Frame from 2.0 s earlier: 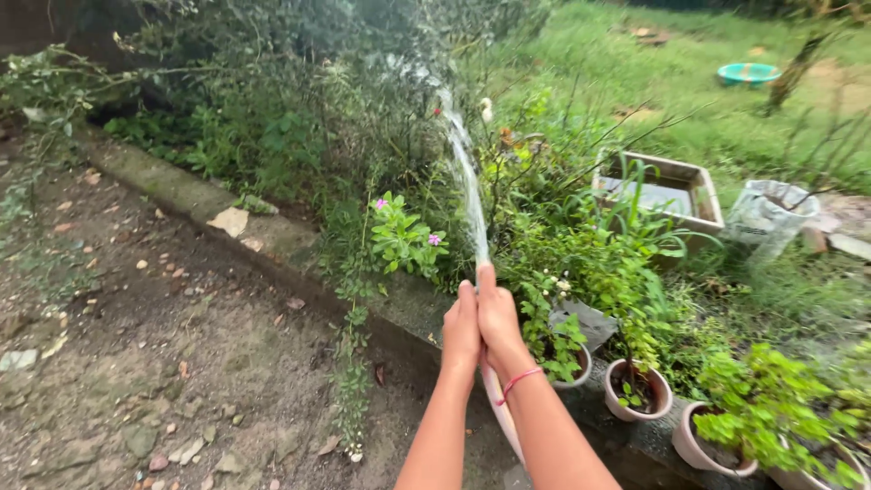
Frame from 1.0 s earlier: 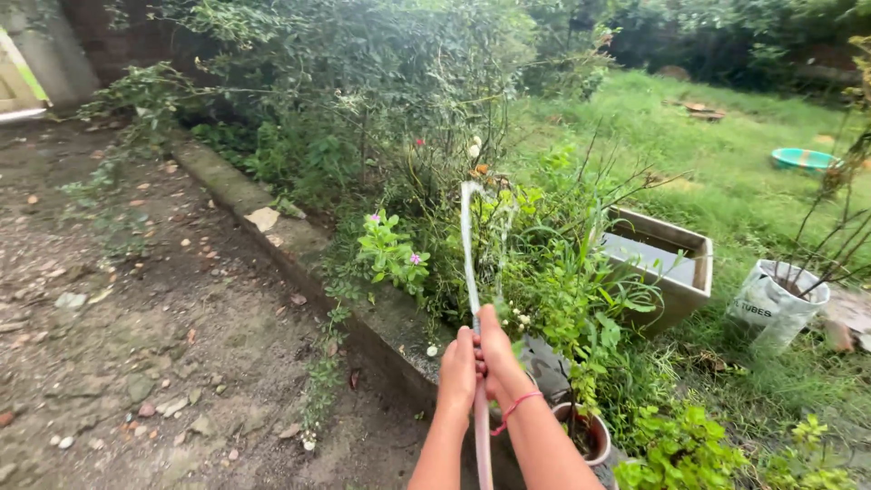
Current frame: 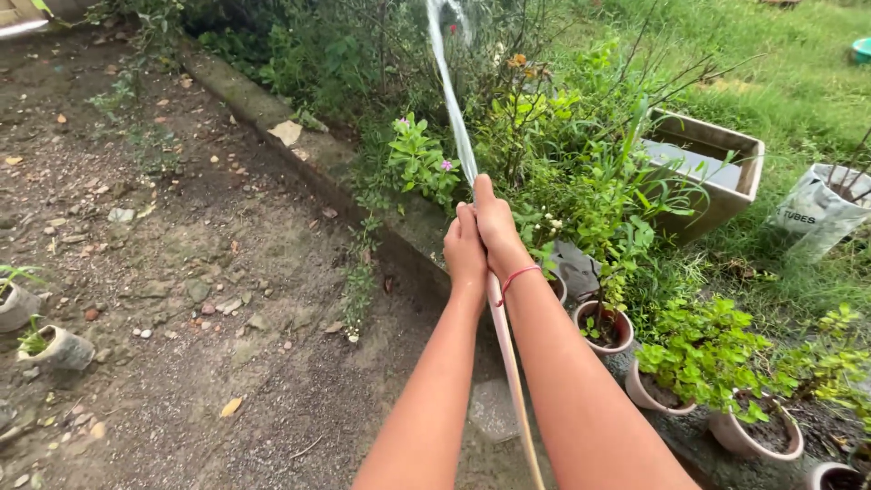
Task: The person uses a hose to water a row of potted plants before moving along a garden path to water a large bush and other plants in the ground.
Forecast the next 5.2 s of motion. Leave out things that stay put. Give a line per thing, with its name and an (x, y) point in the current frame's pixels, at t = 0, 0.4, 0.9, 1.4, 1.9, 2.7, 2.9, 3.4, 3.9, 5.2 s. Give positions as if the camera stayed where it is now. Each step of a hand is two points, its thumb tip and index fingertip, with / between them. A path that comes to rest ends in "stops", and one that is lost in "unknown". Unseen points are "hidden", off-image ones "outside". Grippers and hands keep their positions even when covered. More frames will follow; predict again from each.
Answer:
pale garden hose: (505, 343) (489, 354) (499, 348) (503, 331) (504, 335) (516, 337) (515, 335) (522, 351) (498, 359) (492, 397)
left hand: (463, 204)/(485, 216) (484, 220)/(490, 236) (479, 214)/(491, 223) (475, 205)/(491, 204) (482, 214)/(494, 216) (507, 208)/(529, 216) (507, 209)/(527, 215) (484, 226)/(511, 237) (513, 218)/(525, 226) (499, 243)/(505, 255)
right hand: (483, 177)/(467, 211) (509, 194)/(484, 221) (500, 189)/(481, 220) (496, 181)/(480, 219) (501, 192)/(479, 220) (533, 186)/(507, 216) (533, 186)/(507, 215) (499, 205)/(490, 242) (544, 203)/(513, 227) (523, 227)/(501, 252)

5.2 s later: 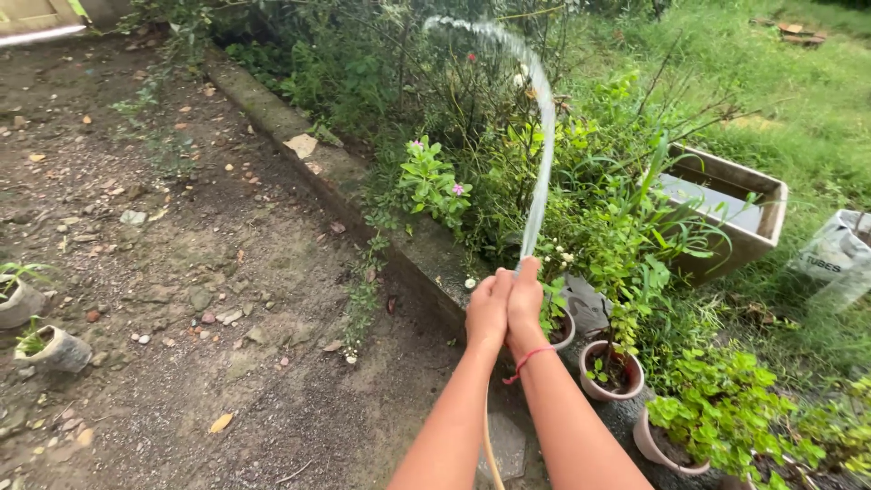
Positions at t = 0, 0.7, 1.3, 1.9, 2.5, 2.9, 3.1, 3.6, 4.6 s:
pale garden hose: (486, 429) (510, 381) (511, 362) (494, 325) (468, 341) (458, 365) (452, 393) (453, 454) (486, 428)
left hand: (502, 271)/(508, 283) (501, 247)/(520, 250) (531, 246)/(540, 260) (481, 210)/(499, 209) (454, 254)/(475, 269) (443, 291)/(459, 306) (431, 307)/(449, 322) (450, 331)/(465, 345) (465, 303)/(481, 311)
right hand: (528, 257)/(504, 280) (528, 231)/(505, 261) (560, 228)/(530, 248) (504, 185)/(483, 220) (481, 232)/(462, 263) (459, 268)/(445, 299) (447, 285)/(434, 316) (474, 313)/(454, 339) (488, 282)/(476, 315)

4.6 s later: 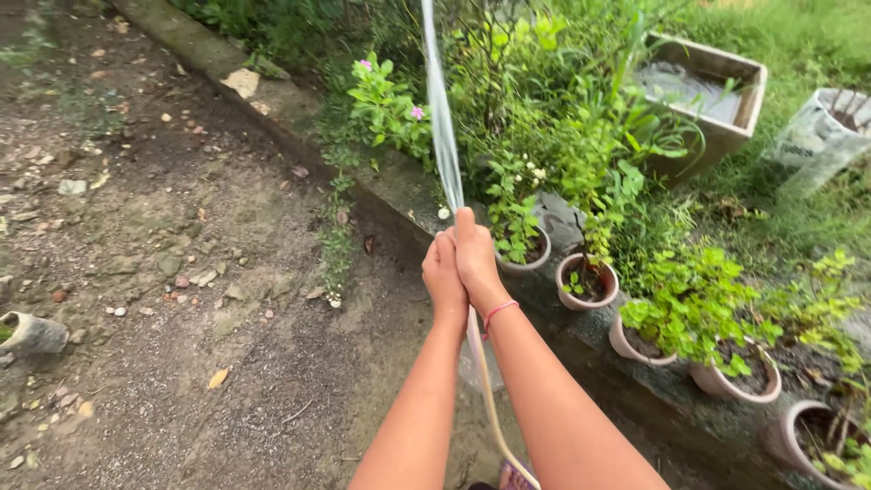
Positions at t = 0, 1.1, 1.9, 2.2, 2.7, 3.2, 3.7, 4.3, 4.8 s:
pale garden hose: (479, 357) (470, 354) (472, 347) (477, 335) (469, 322) (467, 323) (474, 325) stops
left hand: (443, 236)/(462, 241) (421, 234)/(442, 241) (440, 229)/(455, 224) (423, 219)/(445, 223) (411, 210)/(436, 219) (426, 207)/(446, 223) (460, 202)/(471, 204) (468, 190)/(479, 195) (465, 193)/(476, 199)
right hand: (465, 209)/(456, 247) (438, 207)/(432, 245) (461, 204)/(445, 235) (437, 190)/(433, 231) (426, 180)/(426, 222) (445, 181)/(439, 220) (484, 180)/(464, 213) (494, 169)/(473, 201) (492, 171)/(468, 202)

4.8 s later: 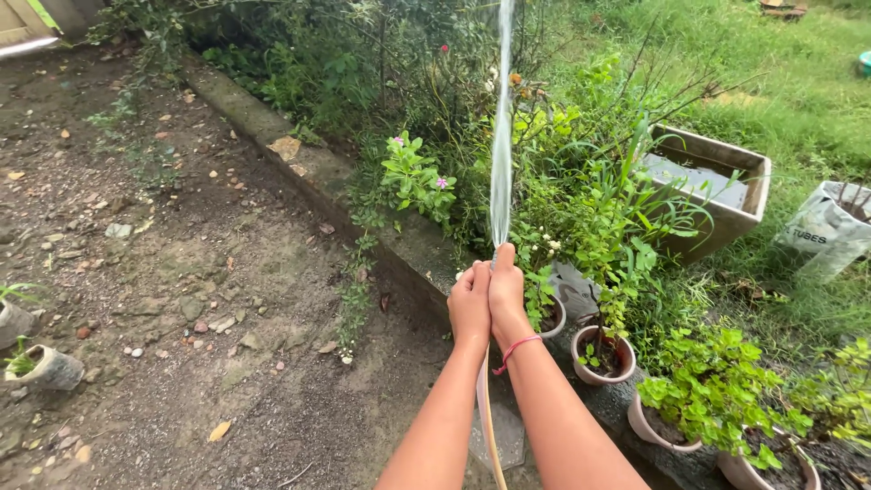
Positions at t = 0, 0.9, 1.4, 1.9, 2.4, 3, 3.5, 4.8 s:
pale garden hose: (483, 395) (474, 406) (479, 458) (489, 458) (482, 469) (497, 440) (496, 430) (480, 454)
left hand: (480, 262)/(491, 268) (457, 252)/(468, 256) (488, 282)/(489, 295) (513, 276)/(513, 284) (511, 285)/(509, 301) (522, 278)/(520, 289) (517, 274)/(516, 291) (534, 297)/(528, 317)
right hand: (507, 244)/(483, 271) (483, 230)/(469, 261) (517, 261)/(485, 281) (542, 260)/(515, 278) (543, 271)/(514, 283) (552, 259)/(521, 278) (543, 253)/(515, 274) (563, 294)/(527, 304)

